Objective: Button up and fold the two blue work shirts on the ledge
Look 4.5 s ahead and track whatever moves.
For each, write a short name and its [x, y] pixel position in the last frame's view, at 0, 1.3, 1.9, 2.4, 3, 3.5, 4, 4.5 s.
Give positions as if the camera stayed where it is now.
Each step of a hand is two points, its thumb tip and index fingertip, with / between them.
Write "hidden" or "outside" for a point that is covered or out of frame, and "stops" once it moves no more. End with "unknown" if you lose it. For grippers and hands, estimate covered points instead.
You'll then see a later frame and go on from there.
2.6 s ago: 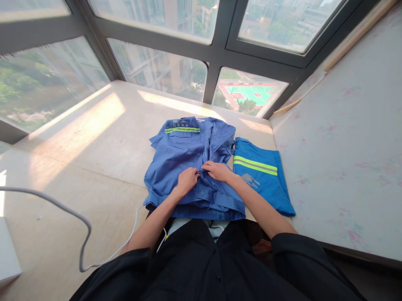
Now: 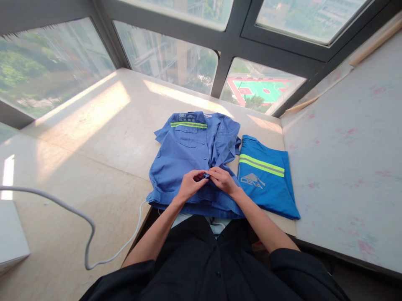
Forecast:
blue button-up work shirt with neon stripes: [197, 161] [197, 161] [197, 162] [196, 162] [196, 172] [192, 175] [193, 170] [196, 161]
left hand: [207, 180]/[206, 172] [203, 176]/[204, 173] [204, 174]/[203, 178] [197, 197]/[194, 181] [157, 211]/[170, 204] [188, 176]/[189, 169] [166, 126]/[164, 126] [160, 107]/[157, 111]
right hand: [211, 175]/[203, 173] [212, 170]/[212, 167] [208, 175]/[208, 178] [219, 191]/[220, 173] [237, 211]/[229, 204] [234, 169]/[230, 160] [231, 146]/[232, 141] unknown

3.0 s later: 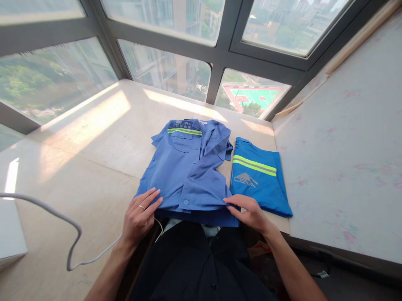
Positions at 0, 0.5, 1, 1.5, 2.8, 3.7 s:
left hand: [152, 207]/[165, 201] [182, 174]/[184, 168] [163, 129]/[162, 130] [157, 113]/[155, 116] [174, 123]/[171, 122] [193, 118]/[189, 121]
right hand: [228, 207]/[221, 200] [227, 168]/[224, 160] [226, 147]/[227, 144] unknown

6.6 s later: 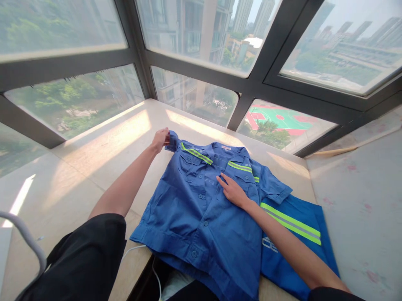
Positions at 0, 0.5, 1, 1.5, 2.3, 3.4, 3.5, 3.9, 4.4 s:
left hand: [169, 129]/[169, 134] [173, 151]/[172, 148] [168, 145]/[165, 146] [168, 139]/[167, 142] [162, 147]/[161, 142] [212, 172]/[207, 170] [210, 172]/[208, 170] [217, 174]/[217, 176] [205, 198]/[207, 193]
right hand: [226, 188]/[216, 177] [200, 171]/[190, 160] [216, 166]/[210, 160] [221, 160]/[216, 157] [222, 169]/[218, 158] [222, 203]/[214, 194] [222, 204]/[213, 195] [222, 204]/[213, 195] [218, 196]/[210, 193]

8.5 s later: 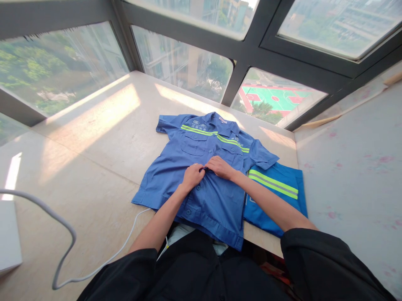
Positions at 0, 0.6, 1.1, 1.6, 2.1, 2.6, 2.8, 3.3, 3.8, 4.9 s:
left hand: [202, 170]/[205, 169] [203, 170]/[205, 169] [202, 166]/[204, 170] [203, 165]/[203, 167] [202, 164]/[201, 168] [202, 174]/[202, 166] [201, 180]/[198, 167] [182, 183]/[174, 169] [198, 161]/[195, 152] [208, 155]/[210, 145]
right hand: [208, 168]/[205, 169] [209, 167]/[204, 166] [204, 169]/[206, 169] [205, 168]/[205, 169] [205, 170]/[206, 168] [206, 175]/[210, 164] [213, 183]/[217, 170] [216, 187]/[218, 173] [220, 174]/[219, 166] [221, 137]/[215, 131]

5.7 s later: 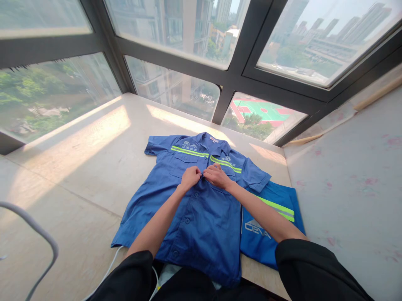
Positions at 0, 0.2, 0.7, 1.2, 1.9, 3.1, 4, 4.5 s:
left hand: [200, 174]/[200, 175] [201, 174]/[201, 173] [204, 181]/[202, 175] [201, 178]/[203, 175] [201, 176]/[203, 175] [203, 174]/[202, 174] [204, 180]/[203, 176] [199, 177]/[203, 175]

